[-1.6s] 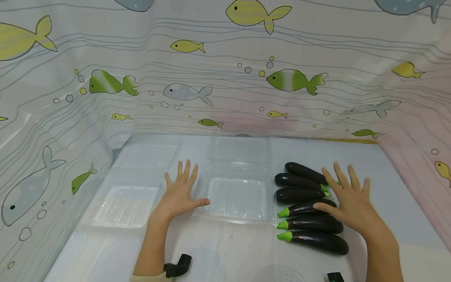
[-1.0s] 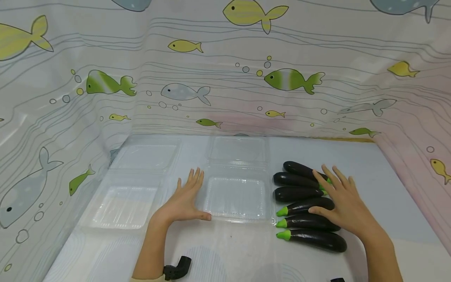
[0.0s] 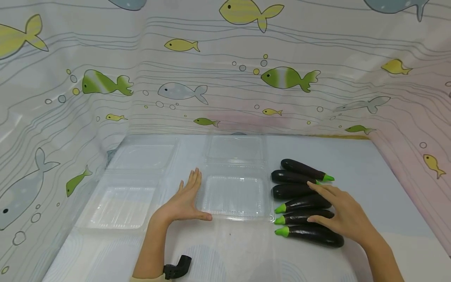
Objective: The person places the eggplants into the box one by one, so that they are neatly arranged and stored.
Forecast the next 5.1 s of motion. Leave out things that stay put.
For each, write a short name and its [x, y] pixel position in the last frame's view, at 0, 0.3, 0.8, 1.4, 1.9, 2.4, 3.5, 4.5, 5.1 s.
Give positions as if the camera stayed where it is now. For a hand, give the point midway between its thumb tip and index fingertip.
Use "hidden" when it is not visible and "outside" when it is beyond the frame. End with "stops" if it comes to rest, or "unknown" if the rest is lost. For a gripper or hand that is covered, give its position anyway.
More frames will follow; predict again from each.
dark purple eggplant with green stem: [312, 235] [312, 235] [312, 235] [309, 236] [309, 235] [316, 220] [295, 197] [265, 192] [252, 195]
right hand: [305, 203] [307, 213] [311, 232] [310, 241] [310, 240] [316, 225] [296, 202] [268, 197] [254, 199]

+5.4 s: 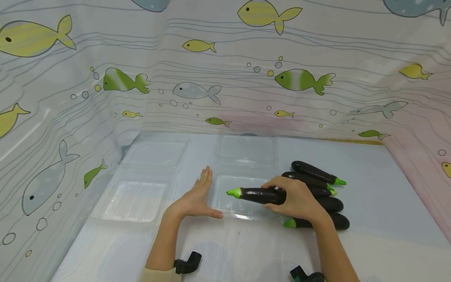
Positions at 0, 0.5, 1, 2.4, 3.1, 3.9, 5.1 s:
dark purple eggplant with green stem: [259, 195] [249, 198] [240, 204] [246, 207] stops
right hand: [261, 199] [251, 201] [238, 207] [249, 199] [261, 201] [275, 204] [304, 212]

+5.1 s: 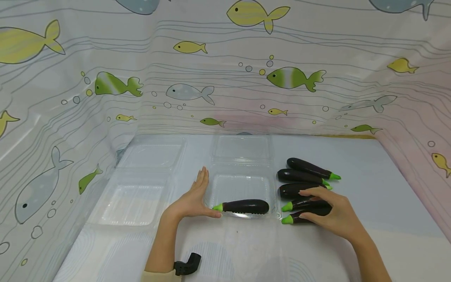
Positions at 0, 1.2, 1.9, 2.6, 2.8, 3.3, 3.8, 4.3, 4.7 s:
dark purple eggplant with green stem: [307, 218] [307, 218] [316, 215] [318, 218] [324, 216] [324, 209] [315, 200] [309, 195] [304, 194]
right hand: [300, 208] [316, 214] [314, 219] [318, 221] [324, 220] [323, 214] [314, 206] [308, 201] [303, 199]

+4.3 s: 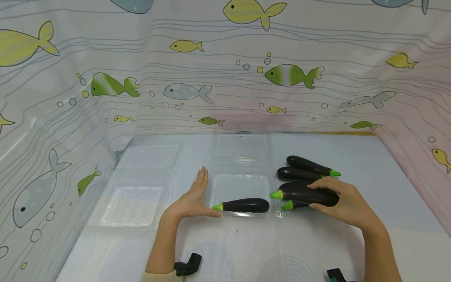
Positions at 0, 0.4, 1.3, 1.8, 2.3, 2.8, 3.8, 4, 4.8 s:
dark purple eggplant with green stem: [307, 196] [302, 194] [283, 188] [276, 184] [266, 184] [255, 187] [242, 189] stops
right hand: [307, 200] [303, 198] [286, 192] [278, 188] [268, 188] [257, 191] [242, 192] stops

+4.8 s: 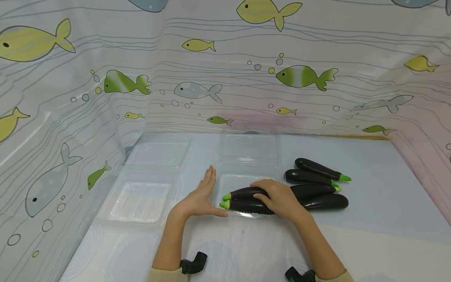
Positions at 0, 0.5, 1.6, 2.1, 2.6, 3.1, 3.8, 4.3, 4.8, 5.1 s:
right hand: [249, 192] [253, 189] [271, 196] [285, 198] [294, 199] [305, 202] [315, 204] [318, 204] stops

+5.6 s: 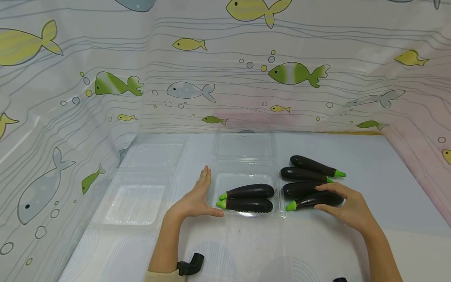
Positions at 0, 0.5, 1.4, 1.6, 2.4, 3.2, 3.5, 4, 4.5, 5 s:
dark purple eggplant with green stem: [316, 200] [316, 200] [315, 204] [316, 203] [316, 196] [304, 192] [298, 190] [292, 187] [285, 185] [276, 183]
right hand: [314, 199] [314, 199] [316, 205] [317, 205] [320, 198] [309, 193] [303, 191] [297, 187] [292, 185] [283, 182]

